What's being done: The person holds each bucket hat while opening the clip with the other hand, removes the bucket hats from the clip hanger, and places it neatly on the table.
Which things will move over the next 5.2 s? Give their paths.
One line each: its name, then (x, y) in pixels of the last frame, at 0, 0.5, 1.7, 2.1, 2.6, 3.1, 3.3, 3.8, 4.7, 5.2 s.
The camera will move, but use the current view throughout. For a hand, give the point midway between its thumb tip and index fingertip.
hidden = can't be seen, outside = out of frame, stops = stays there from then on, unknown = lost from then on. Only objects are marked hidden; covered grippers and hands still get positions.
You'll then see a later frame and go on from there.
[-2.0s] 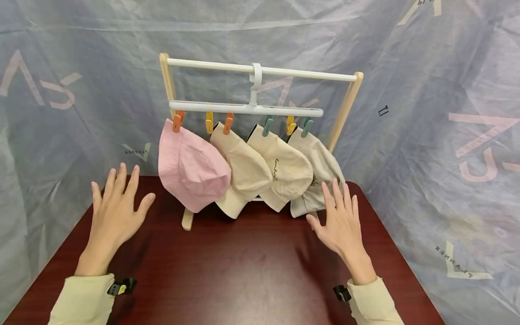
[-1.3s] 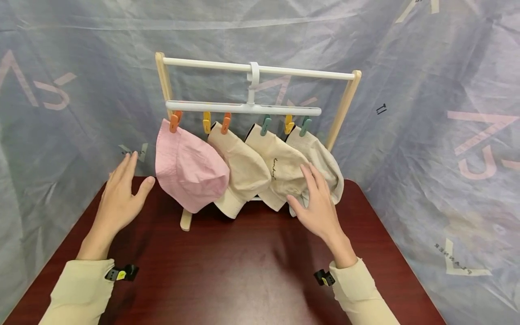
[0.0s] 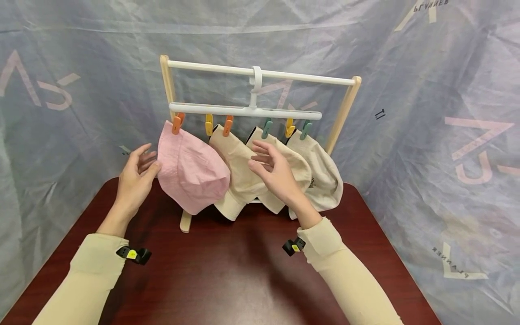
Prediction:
pink bucket hat: (191, 170) (191, 170) (192, 173) (192, 173) (192, 174) (191, 176) (190, 176) (188, 177) (186, 180) (184, 183)
left hand: (154, 151) (158, 150) (161, 152) (161, 154) (161, 155) (161, 155) (161, 155) (160, 155) (159, 159) (157, 162)
right hand: (251, 151) (238, 145) (206, 135) (190, 132) (182, 127) (176, 123) stops

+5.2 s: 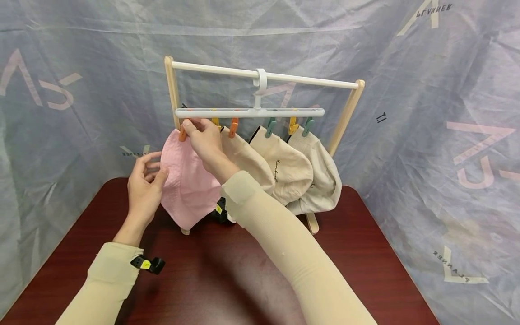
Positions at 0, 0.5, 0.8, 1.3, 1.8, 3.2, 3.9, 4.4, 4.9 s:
left hand: (163, 160) (161, 162) (161, 163) (157, 166) (151, 168) (146, 170) (147, 174) (149, 178) (150, 178)

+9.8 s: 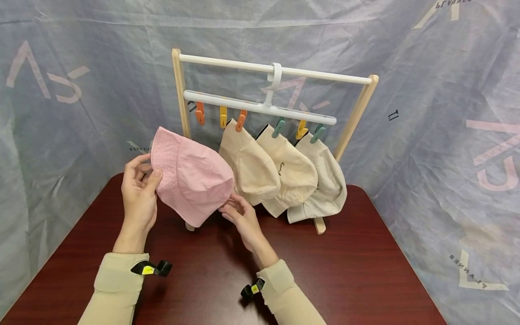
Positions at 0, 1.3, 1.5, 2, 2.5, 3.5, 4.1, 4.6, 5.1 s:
pink bucket hat: (191, 176) (193, 179) (194, 179) (195, 179) (194, 181) (193, 186) (193, 189) (186, 194) (167, 200)
left hand: (155, 162) (156, 163) (156, 163) (156, 164) (156, 165) (152, 168) (150, 169) (142, 177) (118, 190)
right hand: (226, 201) (226, 203) (228, 202) (231, 199) (232, 198) (234, 198) (233, 197) (229, 200) (210, 198)

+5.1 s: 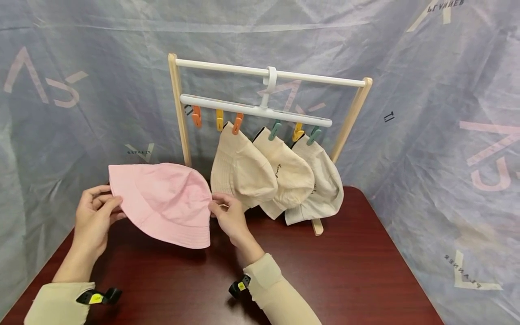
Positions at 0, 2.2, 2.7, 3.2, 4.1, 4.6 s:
pink bucket hat: (164, 203) (130, 245) (129, 245) (123, 248) stops
left hand: (116, 193) (77, 254) (75, 261) unknown
right hand: (208, 200) (165, 224) (163, 224) (168, 221) (202, 183) (231, 169)

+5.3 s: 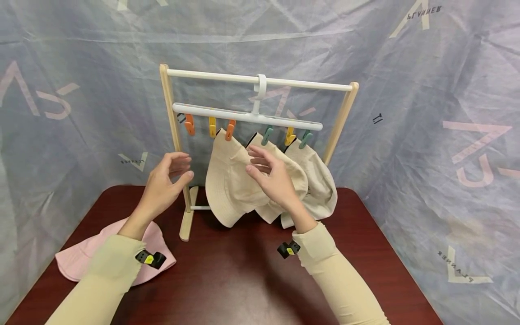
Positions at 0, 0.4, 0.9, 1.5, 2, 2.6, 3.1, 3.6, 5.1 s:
left hand: (190, 164) (204, 156) (210, 143) (215, 140) (216, 142) (216, 144) (217, 145) stops
right hand: (248, 156) (254, 152) (255, 152) (257, 153) (259, 154) (254, 146) (246, 134) (238, 129) (232, 124)

